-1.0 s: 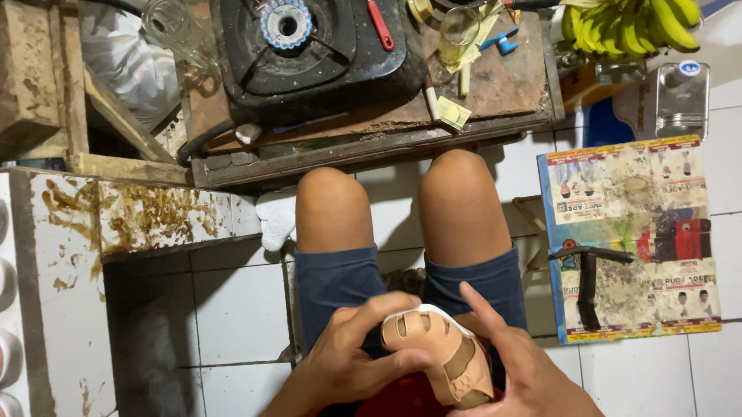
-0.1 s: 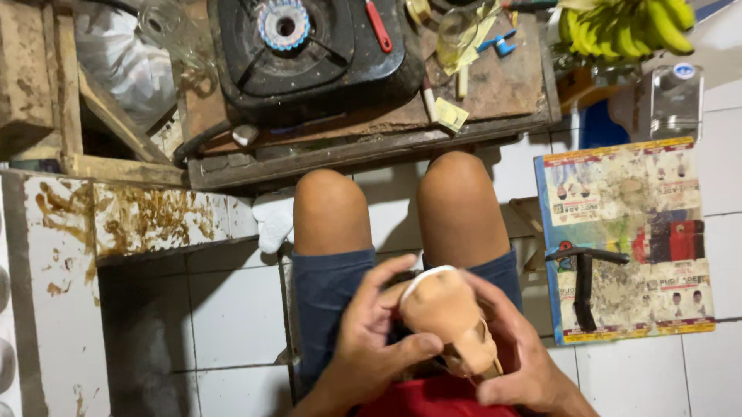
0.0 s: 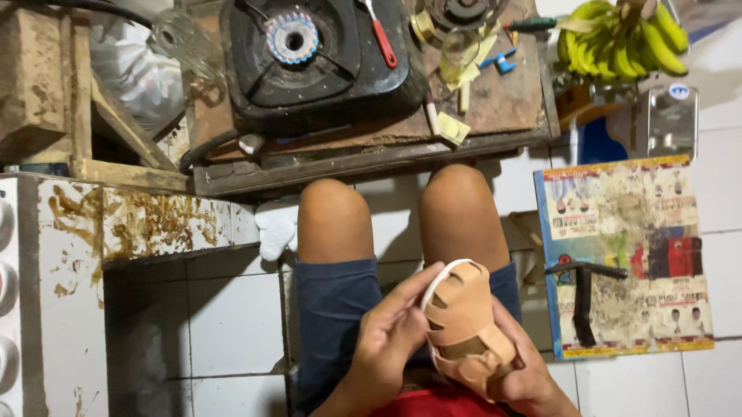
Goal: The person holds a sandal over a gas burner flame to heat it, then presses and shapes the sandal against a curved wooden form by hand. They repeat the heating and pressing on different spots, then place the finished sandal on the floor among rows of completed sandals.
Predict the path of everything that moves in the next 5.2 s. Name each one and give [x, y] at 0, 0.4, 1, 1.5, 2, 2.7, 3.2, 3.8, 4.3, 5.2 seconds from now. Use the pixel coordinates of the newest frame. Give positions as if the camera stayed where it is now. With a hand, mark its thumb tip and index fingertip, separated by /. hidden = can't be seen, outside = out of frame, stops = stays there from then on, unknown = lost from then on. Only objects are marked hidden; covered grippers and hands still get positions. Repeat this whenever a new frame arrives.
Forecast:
tan sandal with white sole: [466, 324] [464, 330] [462, 323] [604, 218] [616, 220] [611, 198] [503, 196] [492, 243] [518, 261] outside
left hand: [425, 317]/[436, 267] [420, 286]/[453, 258] [417, 310]/[446, 253] [415, 302]/[429, 263] [401, 302]/[415, 274] [406, 278]/[419, 263] [499, 171]/[514, 164] [489, 225]/[501, 207] [516, 308]/[523, 243] outside
right hand: [500, 386]/[454, 286] [515, 375]/[452, 291] [513, 364]/[455, 294] [628, 208]/[606, 202] [620, 222]/[670, 201] [628, 201]/[587, 191] [527, 214]/[496, 212] [495, 234]/[497, 188] [522, 277]/[509, 231] [318, 194]/[307, 186]

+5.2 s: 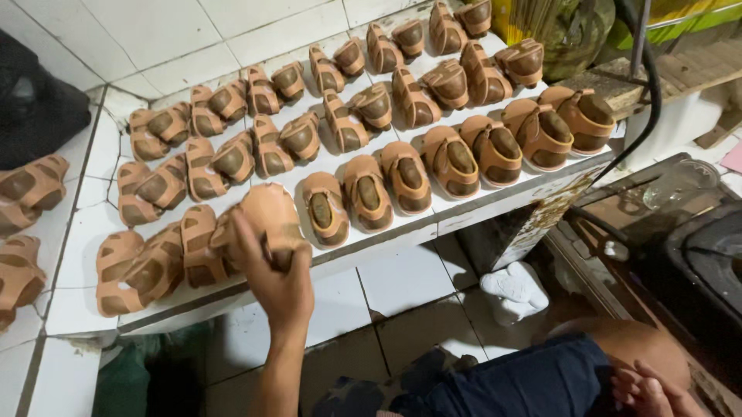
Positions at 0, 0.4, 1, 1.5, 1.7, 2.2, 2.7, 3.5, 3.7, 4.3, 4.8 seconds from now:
tan sandal with white sole: [271, 222] [281, 214] [281, 214] [284, 207] [285, 206] hidden hidden hidden hidden hidden hidden
tan sandal on wooden last: [224, 235] [224, 235] [228, 266] [538, 370] [563, 388] outside outside outside outside outside outside
left hand: [303, 247]/[239, 212] [282, 235]/[253, 207] [263, 273]/[194, 234] [338, 249]/[307, 193] [352, 251]/[316, 195] unknown
right hand: [643, 355]/[632, 336] [648, 365]/[635, 349] [538, 378]/[574, 334] [549, 357]/[512, 322] [587, 380]/[555, 356] outside/[597, 388] outside outside outside outside outside

